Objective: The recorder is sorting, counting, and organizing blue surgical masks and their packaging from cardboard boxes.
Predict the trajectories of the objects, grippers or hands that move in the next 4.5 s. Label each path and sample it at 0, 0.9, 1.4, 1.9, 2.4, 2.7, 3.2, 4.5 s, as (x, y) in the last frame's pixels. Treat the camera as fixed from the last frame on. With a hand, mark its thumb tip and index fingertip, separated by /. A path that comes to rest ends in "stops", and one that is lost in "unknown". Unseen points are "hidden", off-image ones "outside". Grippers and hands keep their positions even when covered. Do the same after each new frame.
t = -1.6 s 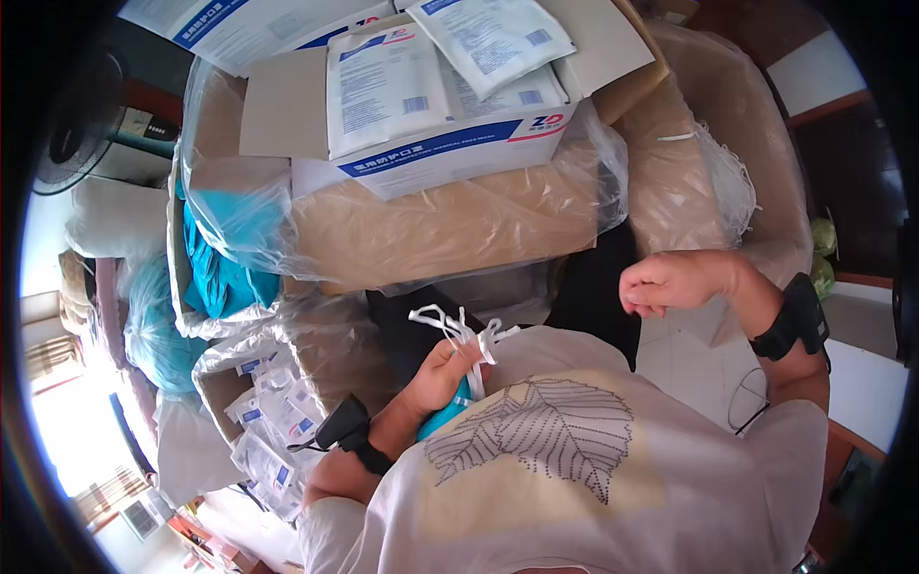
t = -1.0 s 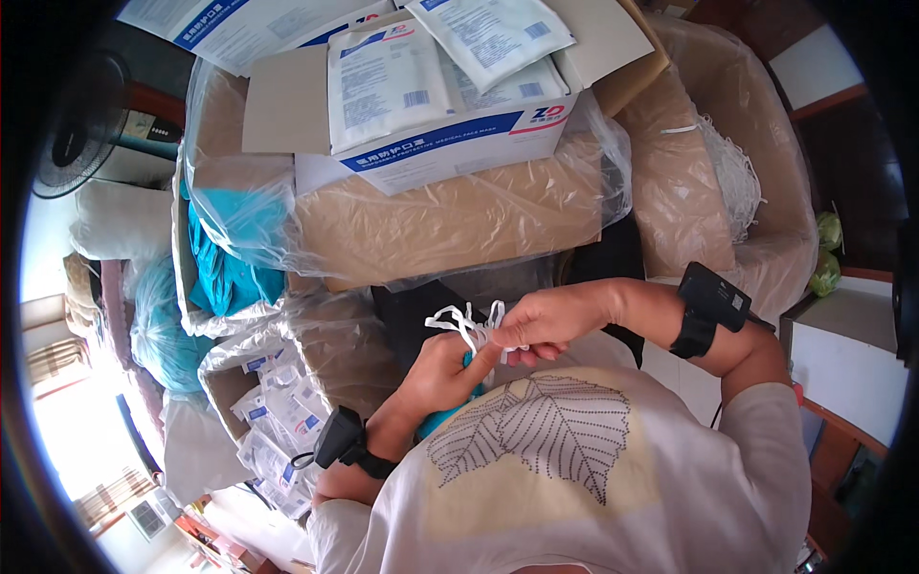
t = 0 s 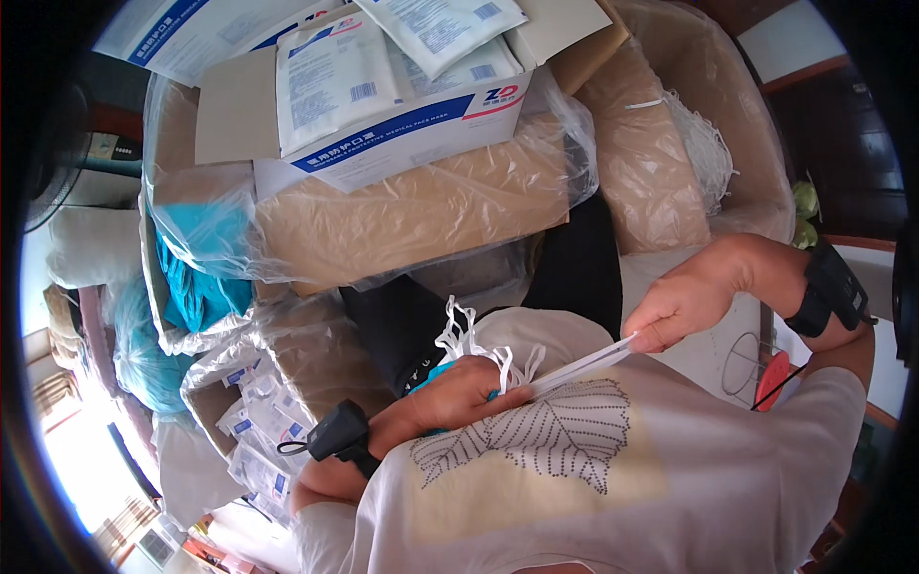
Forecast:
stack of teal masks: (437, 377) (416, 428) (413, 427) (405, 431) (361, 338) (308, 327) (283, 322) (372, 302)
left hand: (527, 392)/(507, 403) (508, 375)/(512, 368) (498, 369)/(499, 378) (479, 384)/(487, 395) (353, 265)/(346, 253) (233, 264)/(266, 251) (209, 246)/(237, 242) (295, 289)/(283, 260)
right hand: (637, 353)/(665, 351) (485, 360)/(494, 356) (517, 354)/(525, 350) (652, 309)/(672, 320) (505, 274)/(499, 282) (486, 265)/(481, 270) (429, 271)/(425, 258) (389, 292)/(402, 270)

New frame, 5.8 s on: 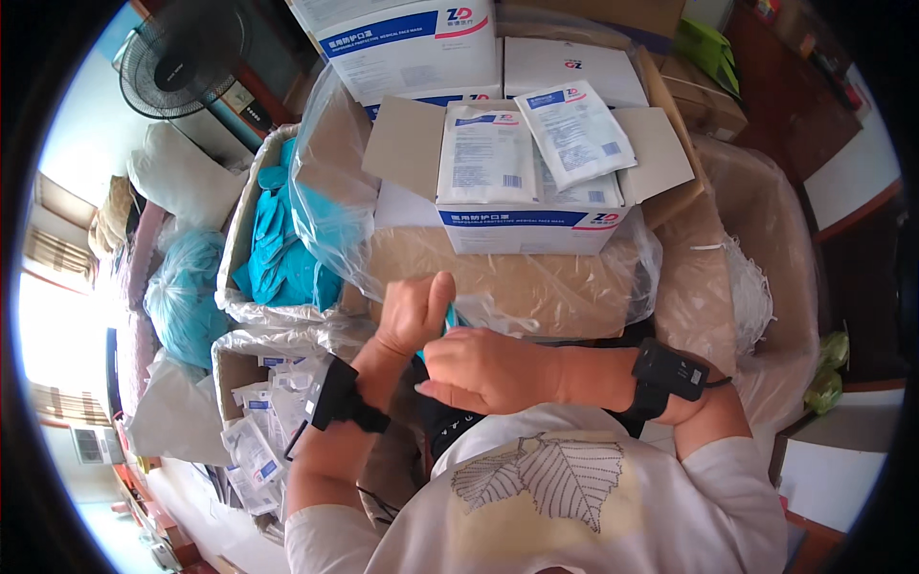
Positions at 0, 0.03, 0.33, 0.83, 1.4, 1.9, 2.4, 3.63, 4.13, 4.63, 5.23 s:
stack of teal masks: (447, 324) (444, 328) (452, 346) (483, 357) (493, 402) (512, 410) (522, 408) (489, 405) (518, 408) (476, 371) (339, 353)
bunch of white elastic straps: hidden hidden hidden hidden hidden hidden hidden (624, 423) (561, 318) (545, 329) (649, 307)
left hand: (452, 283)/(449, 301) (448, 280)/(445, 298) (448, 291)/(436, 305) (457, 280)/(485, 291) (462, 347)/(474, 363) (495, 369)/(491, 365) (512, 362)/(501, 371) (483, 381)/(493, 395) (495, 352)/(501, 368) (437, 306)/(454, 335) (301, 262)/(334, 304)
right hand: (433, 384)/(458, 376) (432, 396)/(458, 386) (447, 450)/(471, 432) (486, 293)/(486, 296) (530, 401)/(531, 394) (532, 390)/(534, 373) (541, 365)/(546, 391) (625, 439)/(621, 445) (571, 336)/(554, 334) (548, 345)/(549, 355) (654, 297)/(649, 326)

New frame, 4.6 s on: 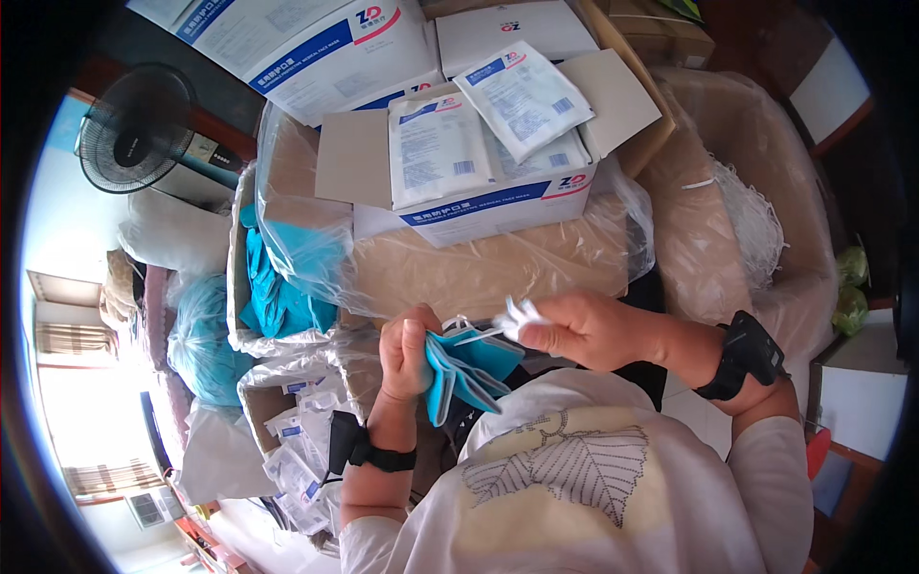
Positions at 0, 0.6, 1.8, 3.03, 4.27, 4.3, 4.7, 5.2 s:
stack of teal masks: (465, 370) (332, 380) (353, 311) (417, 342) (496, 356) (494, 356) (492, 345) (476, 327)
bunch of white elastic straps: (518, 320) (634, 272) (523, 344) (482, 297) (534, 329) (533, 326) (497, 287) (489, 320)
left hand: (411, 316)/(439, 338) (277, 305)/(315, 336) (326, 268)/(332, 286) (344, 265)/(401, 268) (495, 304)/(484, 308) (490, 306)/(481, 310) (419, 279)/(471, 287) (448, 272)/(446, 286)
right hand: (521, 338)/(531, 344) (637, 260)/(638, 292) (566, 388)/(553, 386) (490, 333)/(496, 325) (528, 326)/(533, 333) (528, 320)/(531, 334) (503, 278)/(482, 310) (511, 342)/(516, 343)

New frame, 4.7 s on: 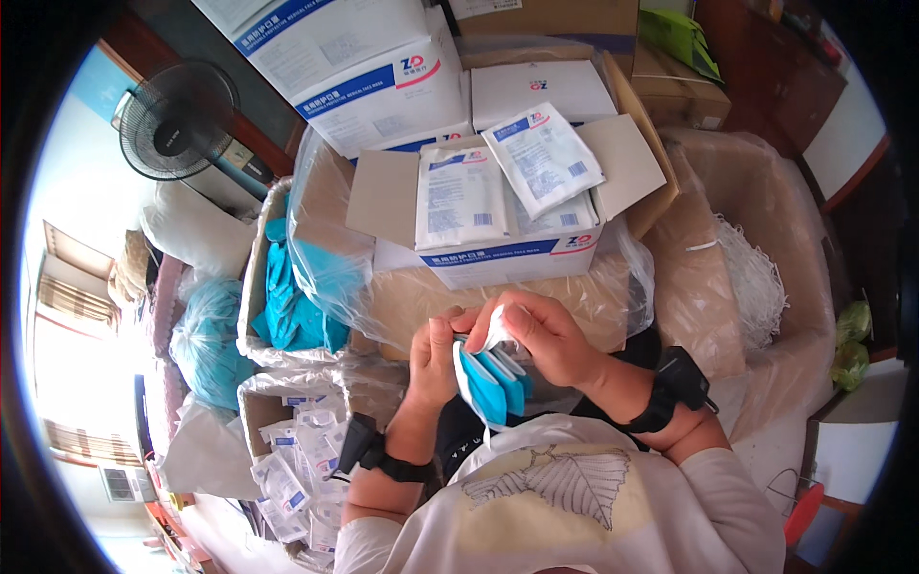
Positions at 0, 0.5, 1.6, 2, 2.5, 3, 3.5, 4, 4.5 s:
stack of teal masks: (490, 380) (477, 365) (440, 369) (301, 339) (288, 302) stops
bunch of white elastic straps: (498, 327) (489, 356) (384, 302) (422, 441) (772, 191) hidden hidden hidden hidden
white mask packet: (541, 159) (541, 159) (541, 159) (541, 159) (541, 159) (541, 161) (527, 188) (535, 181) (589, 225)
left hand: (432, 314)/(476, 327) (458, 312)/(454, 324) (411, 305)/(412, 308) (256, 339)/(268, 334) (270, 306)/(279, 321) (412, 256)/(407, 227) (501, 268)/(498, 237) (501, 264)/(496, 230) (521, 208)/(525, 178)
right hand: (504, 320)/(484, 346) (506, 377)/(510, 378) (398, 345)/(405, 331) (419, 443)/(425, 441) (790, 197)/(793, 186) (566, 152)/(583, 146) (560, 194)/(575, 192) (555, 165)/(568, 172) (645, 227)/(625, 209)

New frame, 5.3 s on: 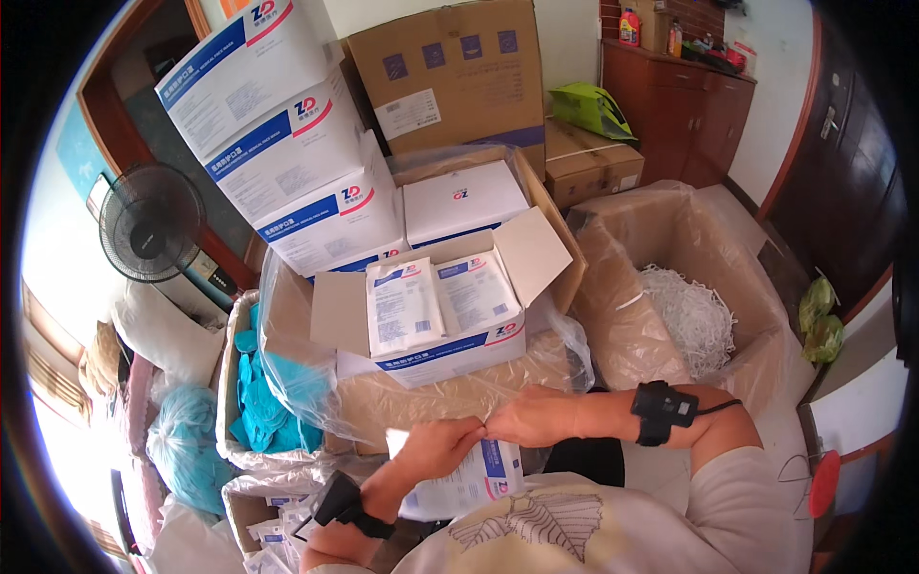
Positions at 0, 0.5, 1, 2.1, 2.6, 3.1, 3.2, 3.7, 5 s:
white mask packet: (457, 476) (439, 436) (395, 411) (312, 521) hidden hidden hidden hidden hidden
teal masks with white straps: hidden (444, 411) (404, 382) (398, 271) (415, 374) (439, 412) (443, 414) (443, 427) (400, 449)
white mask packet: (404, 304) (404, 304) (404, 304) (404, 304) (404, 304) (404, 304) (404, 304) (404, 304) (406, 281)
left hand: (479, 434)/(480, 435) (428, 377)/(432, 381) (355, 344)/(364, 346) (269, 533)/(265, 532) (393, 450)/(380, 431) (428, 422)/(429, 404) (428, 422)/(426, 405) (427, 414)/(428, 402) (361, 400)/(387, 412)
right hand: (494, 437)/(503, 431) (486, 437)/(490, 426) (520, 467)/(521, 449) (437, 242)/(414, 235) (472, 340)/(461, 338) (494, 428)/(487, 428) (499, 415)/(497, 405) (451, 413)/(456, 404) (425, 298)/(430, 302)

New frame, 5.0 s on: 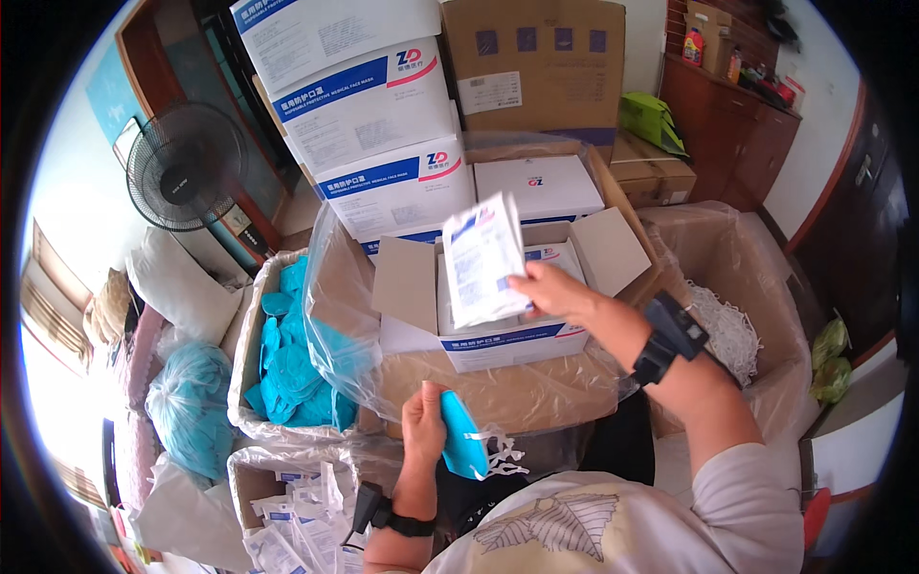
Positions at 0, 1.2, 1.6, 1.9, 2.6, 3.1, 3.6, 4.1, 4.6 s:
teal masks with white straps: (462, 436) (503, 481) (470, 433) (380, 406) (401, 458) (393, 491) (358, 526) (353, 520) outside
white mask packet: (485, 261) (549, 491) (513, 439) (482, 468) (483, 447) (467, 500) (415, 508) (397, 492) hidden
teal folded mask: hidden hidden hidden (469, 389) (536, 465) hidden hidden hidden hidden
teal folded mask: hidden hidden hidden (403, 385) (429, 434) (416, 460) (371, 486) (345, 463) (296, 498)
left hand: (428, 381)/(451, 396) (525, 435)/(523, 447) (463, 375)/(474, 387) (361, 366)/(381, 374) (361, 418)/(374, 428) (347, 454)/(360, 449) (311, 503)/(319, 494) (306, 495)/(319, 494) outside
right hand: (507, 281)/(507, 286) (548, 464)/(558, 452) (554, 474)/(576, 459) (571, 488)/(593, 473) (521, 410)/(527, 416) (476, 478)/(481, 479) (396, 480)/(383, 470) (370, 453)/(376, 447) (300, 465)/(311, 468)

